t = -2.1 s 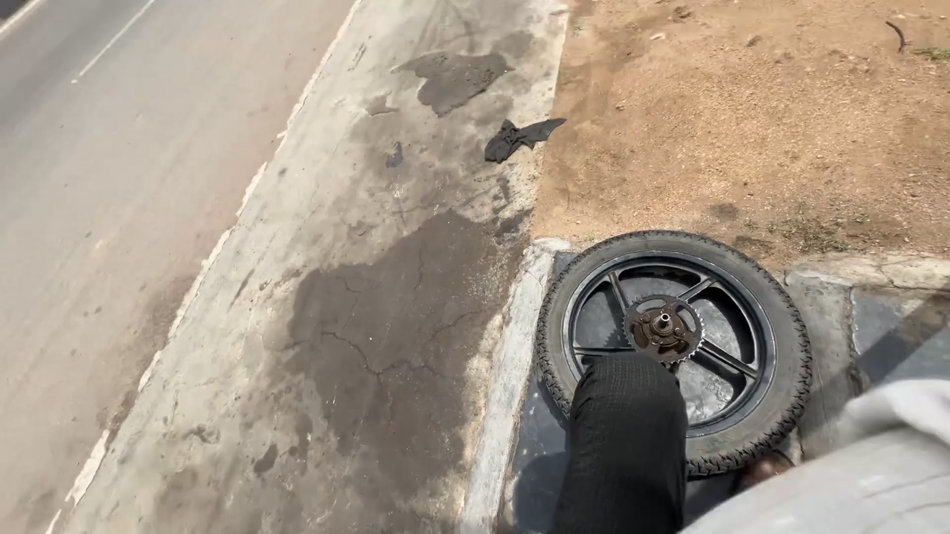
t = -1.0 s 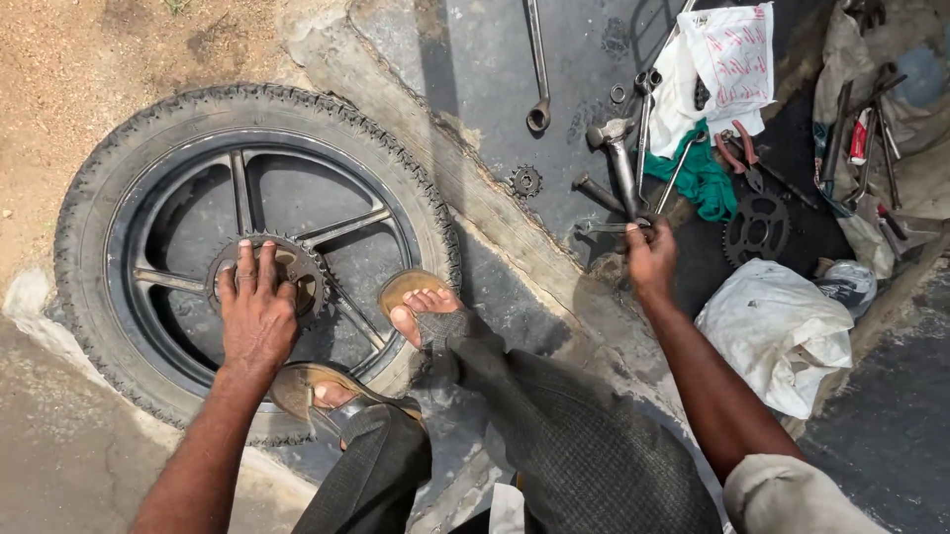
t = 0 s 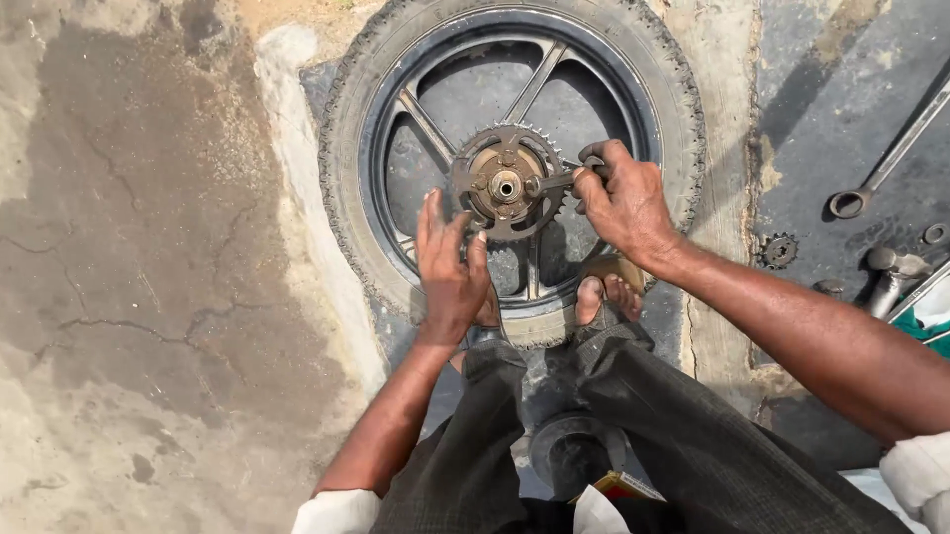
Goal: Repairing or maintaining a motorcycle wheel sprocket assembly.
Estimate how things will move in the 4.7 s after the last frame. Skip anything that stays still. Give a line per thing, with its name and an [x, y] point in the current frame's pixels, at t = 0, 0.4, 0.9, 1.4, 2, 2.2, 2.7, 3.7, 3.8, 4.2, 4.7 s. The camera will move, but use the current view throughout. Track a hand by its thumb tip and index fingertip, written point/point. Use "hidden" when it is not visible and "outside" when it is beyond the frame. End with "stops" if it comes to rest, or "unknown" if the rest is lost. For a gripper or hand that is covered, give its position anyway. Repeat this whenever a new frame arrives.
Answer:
steel double open-ended wrench: [568, 178] [536, 189] [486, 181] [657, 272] [793, 343] [774, 337] [776, 317] [809, 308] [809, 308] [812, 325] [596, 214]
left hand: [485, 241]/[476, 218] [531, 263]/[521, 229] [460, 226]/[450, 203] [527, 187]/[524, 170] [530, 211]/[529, 196] [538, 218]/[536, 199] [524, 226]/[517, 213] [535, 203]/[543, 169] [539, 199]/[545, 171] [550, 203]/[553, 175] [508, 185]/[505, 163]
right hand: [580, 176]/[584, 164] [563, 184]/[570, 181] [506, 171]/[516, 162] [606, 293]/[601, 272] [792, 356]/[782, 358] [772, 351]/[777, 367] [760, 331]/[782, 341] [782, 376]/[794, 370] [778, 357]/[791, 347] [789, 341]/[804, 342] [610, 225]/[601, 235]

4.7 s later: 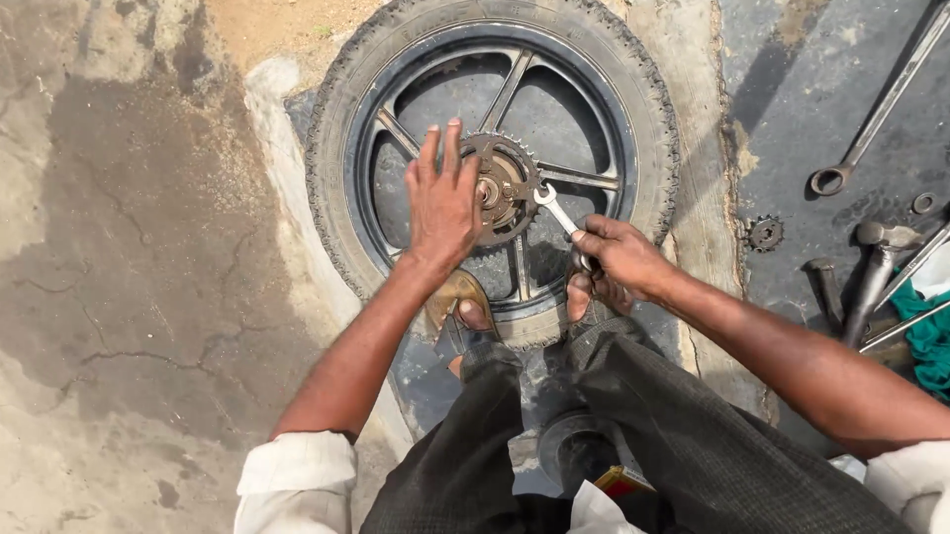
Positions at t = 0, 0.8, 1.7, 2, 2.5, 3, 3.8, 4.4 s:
steel double open-ended wrench: [567, 225] [539, 145] [540, 199] [527, 148] [555, 186] [565, 183] [555, 193] [567, 146]
left hand: [488, 196]/[485, 174] [437, 210]/[428, 193] [433, 210]/[429, 196] [441, 207]/[436, 193] [441, 199]/[432, 189] [440, 199]/[439, 190] [442, 199]/[441, 190] [434, 199]/[434, 190]
right hand: [584, 235]/[576, 244] [542, 140]/[550, 140] [562, 203]/[563, 221] [543, 138]/[551, 131] [570, 195]/[582, 202] [579, 177]/[590, 177] [571, 202]/[579, 215] [581, 152]/[588, 143]

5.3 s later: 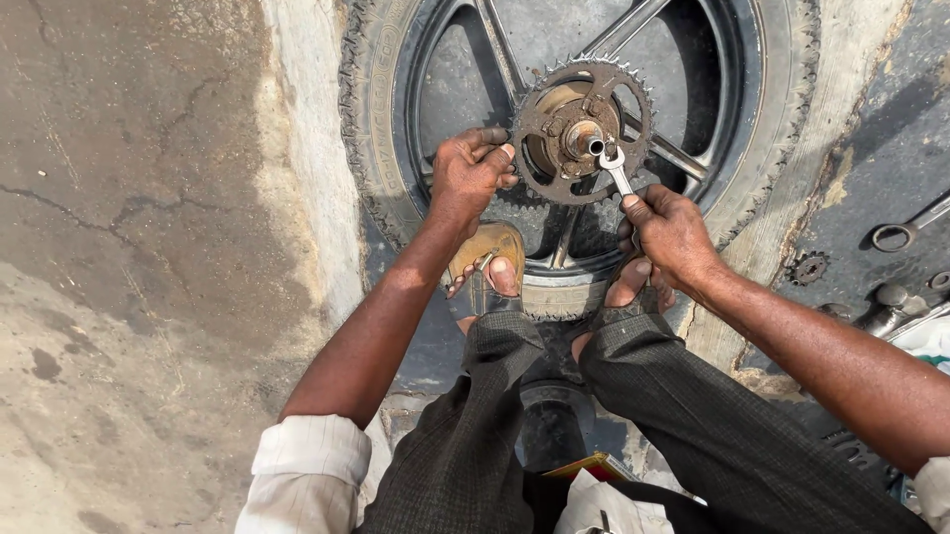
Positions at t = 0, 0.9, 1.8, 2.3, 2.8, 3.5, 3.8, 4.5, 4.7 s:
steel double open-ended wrench: [626, 191] [631, 182] [655, 166] [634, 179] [634, 183] [634, 188] [640, 168] [656, 116] [637, 100]
left hand: [507, 150]/[500, 135] [508, 145]/[505, 133] [511, 145]/[509, 135] [511, 143]/[511, 133] [507, 155]/[503, 144] [516, 148]/[515, 138] [515, 155]/[513, 142] [514, 141]/[508, 132] [521, 135]/[508, 108]
right hand: [628, 201]/[626, 217] [630, 193]/[629, 209] [657, 176]/[655, 185] [638, 186]/[633, 201] [652, 99]/[676, 92] [636, 192]/[630, 205] [642, 131]/[655, 129] [663, 117]/[667, 108] [655, 95]/[656, 80]

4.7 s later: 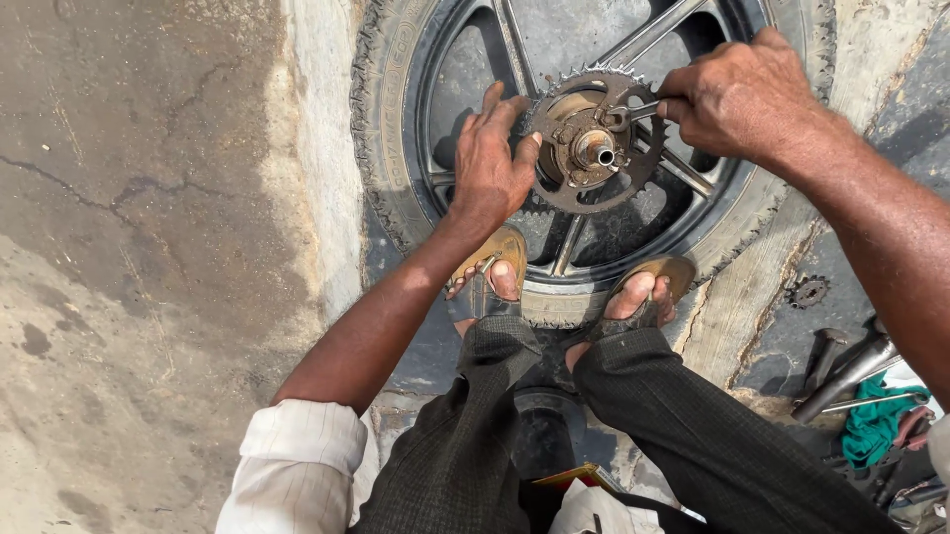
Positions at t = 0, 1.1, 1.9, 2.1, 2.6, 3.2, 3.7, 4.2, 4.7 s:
steel double open-ended wrench: [653, 108] [566, 57] [685, 62] [682, 62] [535, 86] [692, 67] [694, 59] [695, 51] [664, 48]
left hand: [536, 135]/[525, 107] [594, 111]/[588, 84] [526, 136]/[517, 115] [527, 139]/[519, 120] [534, 143]/[524, 119] stops
right hand: [672, 105]/[674, 90] [560, 60]/[569, 22] [714, 23]/[730, 19] [706, 30]/[730, 19] [567, 48]/[553, 26] [725, 20]/[741, 29] [555, 51]/[547, 24] [724, 5]/[752, 2] outside

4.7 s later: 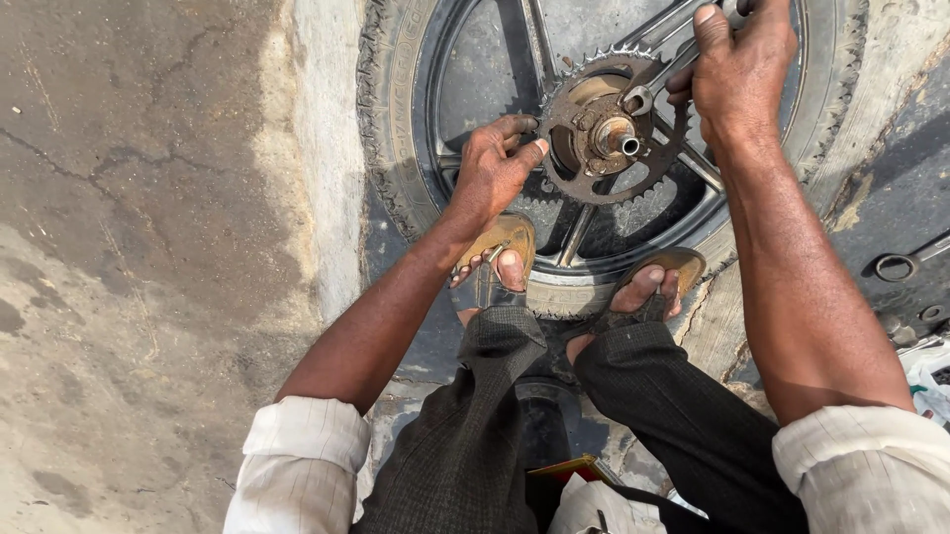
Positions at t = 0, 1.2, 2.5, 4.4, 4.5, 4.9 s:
steel double open-ended wrench: [683, 58] hidden [703, 76] hidden hidden [703, 70]
left hand: [547, 142]/[537, 117] [566, 134]/[573, 96] [575, 137]/[579, 115] [579, 144]/[584, 122] [581, 144]/[587, 123] [574, 137]/[579, 114]
right hand: outside [582, 64]/[587, 43] [725, 40]/[744, 27] unknown

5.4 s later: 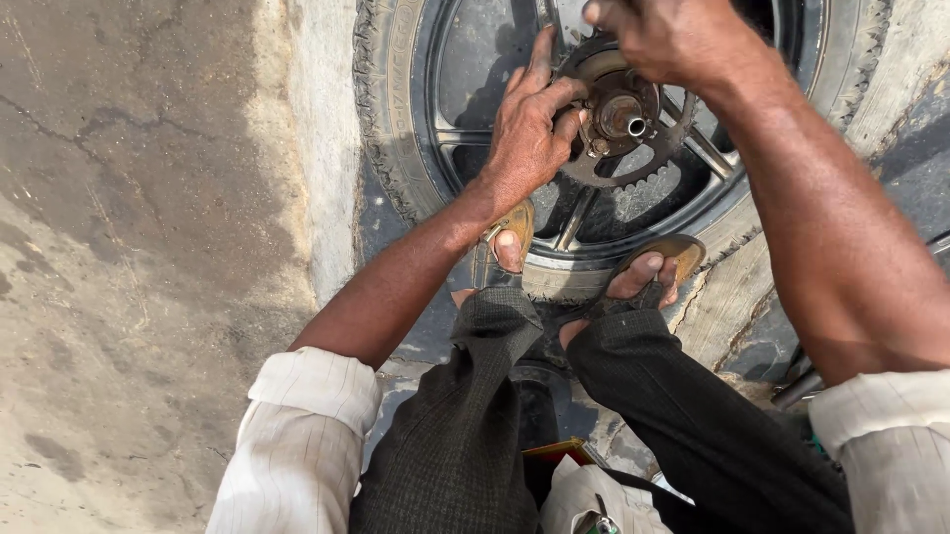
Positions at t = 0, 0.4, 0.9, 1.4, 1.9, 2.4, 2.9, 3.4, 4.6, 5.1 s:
steel double open-ended wrench: [709, 36] [703, 24] [696, 47] [703, 25] [673, 46] [711, 42] [720, 44] [730, 46] outside [724, 79]

